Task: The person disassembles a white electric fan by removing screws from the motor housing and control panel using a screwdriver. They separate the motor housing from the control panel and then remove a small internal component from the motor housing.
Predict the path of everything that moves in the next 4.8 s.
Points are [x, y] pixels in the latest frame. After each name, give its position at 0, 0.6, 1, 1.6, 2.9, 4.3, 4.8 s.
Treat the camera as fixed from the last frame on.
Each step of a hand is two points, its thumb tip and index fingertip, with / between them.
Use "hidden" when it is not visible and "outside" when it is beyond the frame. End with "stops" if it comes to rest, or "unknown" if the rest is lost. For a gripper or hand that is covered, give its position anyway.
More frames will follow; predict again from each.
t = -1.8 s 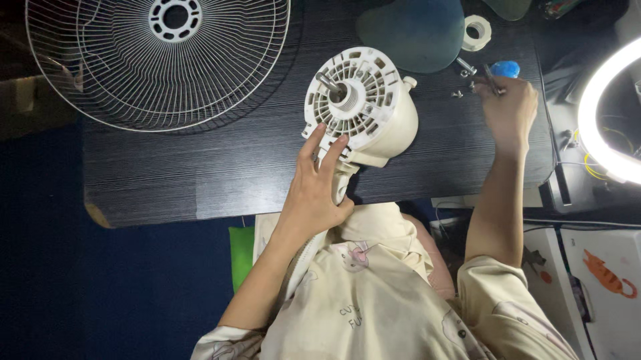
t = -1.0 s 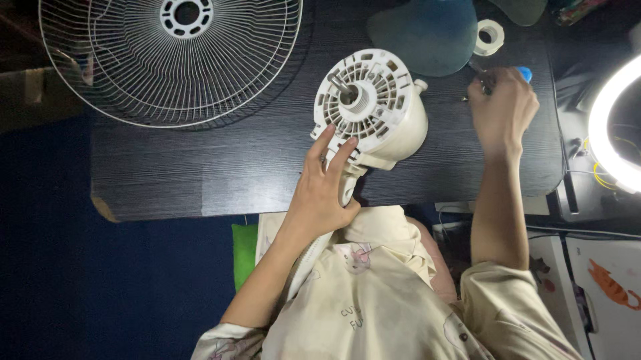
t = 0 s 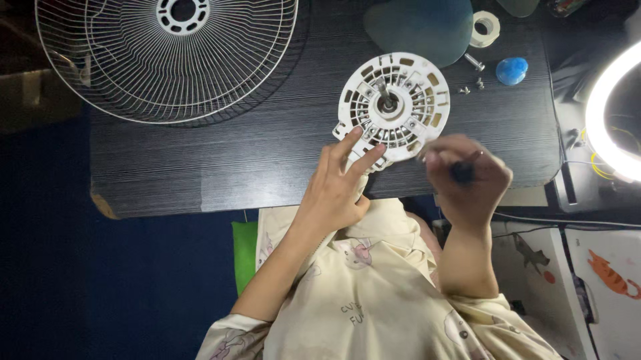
white fan body (motor housing with control panel): [379, 145] [378, 146] [373, 147] [356, 155] [343, 154] [345, 152] [340, 160]
black-handled screwdriver: [461, 170] [430, 117] [372, 108] [344, 106] [344, 104] [339, 91] [360, 84]
small metal nut: [424, 158] [412, 105] hidden hidden hidden hidden hidden
left hand: [359, 197]/[382, 148] [361, 200]/[380, 149] [362, 197]/[382, 141] [355, 194]/[348, 127] [314, 167]/[316, 160] [353, 199]/[337, 164] [354, 198]/[344, 171]
right hand: [431, 152]/[431, 145] [429, 109]/[414, 96] [389, 109]/[365, 99] [347, 100]/[335, 84] [340, 98]/[302, 83] [323, 86]/[298, 69] [308, 87]/[292, 71]

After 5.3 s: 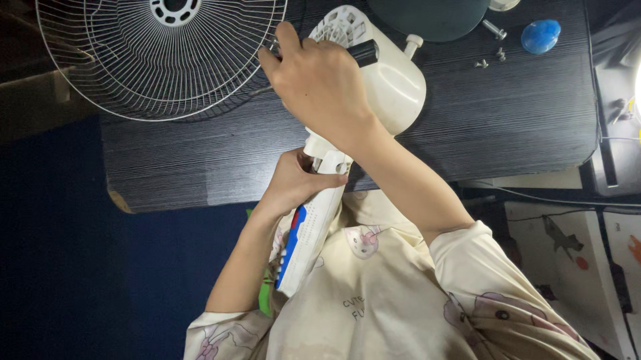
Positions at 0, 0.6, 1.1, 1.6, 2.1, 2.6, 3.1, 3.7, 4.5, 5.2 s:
white fan body (motor housing with control panel): [329, 147] [324, 146] [323, 145] [341, 134] [348, 128] [339, 126] [325, 126] [321, 125] [327, 108] [322, 111]
black-handled screwdriver: [351, 57] [339, 47] [337, 49] [348, 100] [483, 33] [514, 38] [560, 35] [330, 139] [313, 151] [322, 151]
long silver bolt: [494, 29] [494, 29] [494, 29] [494, 29] [495, 31] [495, 32] [521, 24] hidden hidden hidden
left hand: [342, 181]/[337, 164] [335, 179]/[334, 162] [330, 179]/[332, 167] [347, 184]/[339, 170] [349, 181]/[339, 166] [337, 180]/[335, 165] [322, 165]/[325, 160] [320, 154]/[330, 160] [318, 136]/[326, 152] [313, 135]/[325, 148]
right hand: [288, 66]/[279, 58] [279, 64]/[279, 60] [278, 72]/[271, 56] [316, 83]/[315, 59] [450, 11]/outside [502, 46]/[509, 27] [531, 41]/[538, 30] [334, 140]/[332, 139] [327, 145]/[326, 138] [322, 156]/[337, 148]

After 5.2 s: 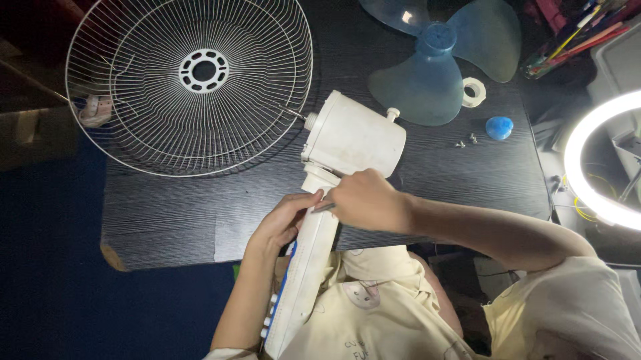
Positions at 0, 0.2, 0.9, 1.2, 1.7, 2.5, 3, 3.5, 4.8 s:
white fan body (motor housing with control panel): [325, 172] [326, 173] [323, 173] [325, 174] [329, 158] [318, 169] [320, 154] [319, 170] [332, 178]
black-handled screwdriver: [330, 206] [343, 188] [373, 171] [348, 200] [342, 184] [327, 191] [326, 204] [320, 205] [369, 220]
left hand: [317, 192]/[326, 204] [319, 192]/[328, 206] [319, 193]/[328, 204] [316, 199]/[324, 202] [315, 193]/[326, 197] [318, 188]/[330, 199] [319, 197]/[333, 203] [325, 207]/[327, 206] [344, 221]/[333, 204]
right hand: [330, 210]/[343, 204] [336, 209]/[350, 186] [348, 208]/[345, 203] [354, 228]/[345, 216] [355, 217]/[349, 202] [325, 213]/[331, 187] [330, 206]/[300, 173] [316, 217]/[311, 194] [410, 239]/[381, 212]

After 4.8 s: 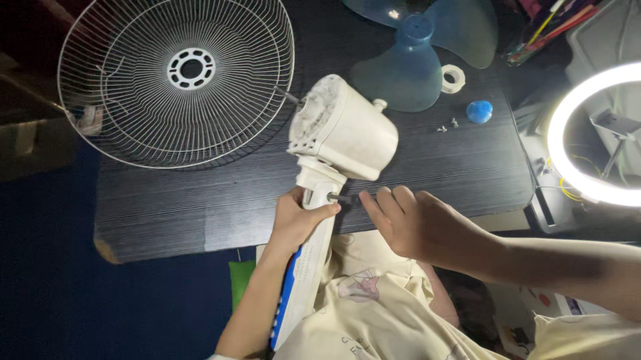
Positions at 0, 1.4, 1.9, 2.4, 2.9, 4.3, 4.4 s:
black-handled screwdriver: [359, 200] [358, 222] [360, 226] [362, 234] [357, 228] [355, 230] [352, 225]
left hand: [337, 206]/[326, 192] [326, 217]/[309, 200] [326, 219]/[309, 200] [324, 219]/[308, 200] [329, 218]/[302, 198] stops
right hand: [399, 218]/[370, 192] [361, 235]/[362, 219] [362, 233]/[363, 220] [359, 238]/[358, 238] [357, 237]/[363, 229] [349, 234]/[353, 219] [349, 241]/[354, 217]

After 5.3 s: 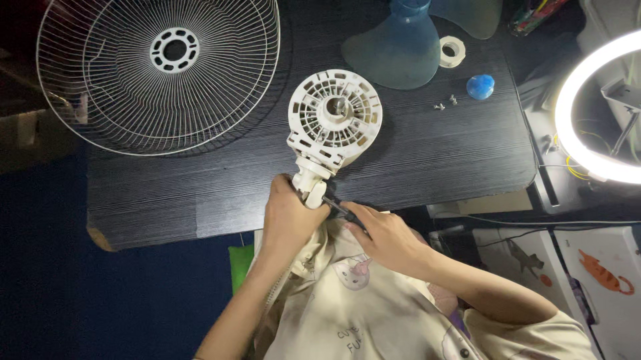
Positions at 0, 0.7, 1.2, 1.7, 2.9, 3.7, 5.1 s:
black-handled screwdriver: [351, 215] [352, 215] [356, 217] [352, 210] [357, 218] [356, 216] [367, 201]
left hand: [326, 204]/[292, 184] [328, 208]/[298, 189] [324, 206]/[293, 189] [324, 206]/[293, 189] [324, 207]/[295, 188] [322, 212]/[294, 194] [309, 242]/[278, 193]
right hand: [349, 228]/[347, 202] [352, 228]/[357, 205] [358, 209]/[348, 227] [354, 218]/[353, 203] [355, 205]/[344, 221] [356, 208]/[348, 220] [367, 214]/[363, 206]

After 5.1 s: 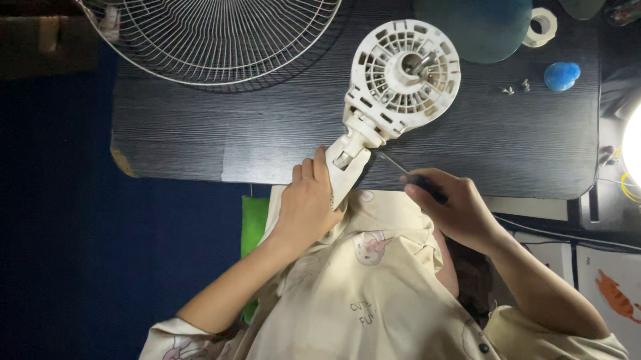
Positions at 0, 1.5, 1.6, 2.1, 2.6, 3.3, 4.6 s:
white fan body (motor housing with control panel): [367, 124] [347, 97] [348, 98] [347, 99] [343, 97] [343, 99] [338, 124]
black-handled screwdriver: [413, 178] [497, 138] [496, 136] [488, 138] [500, 121] [473, 123] [462, 120]
left hand: [337, 206]/[318, 148] [286, 157]/[301, 95] [287, 156]/[302, 103] [293, 148]/[299, 97] [276, 129]/[300, 75] [380, 97]/[339, 14] [350, 99]/[332, 72]
right hand: [410, 191]/[405, 182] [479, 149]/[497, 127] [478, 147]/[496, 124] [472, 148]/[487, 129] [494, 134]/[508, 117] [474, 130]/[485, 111] [464, 134]/[482, 115]

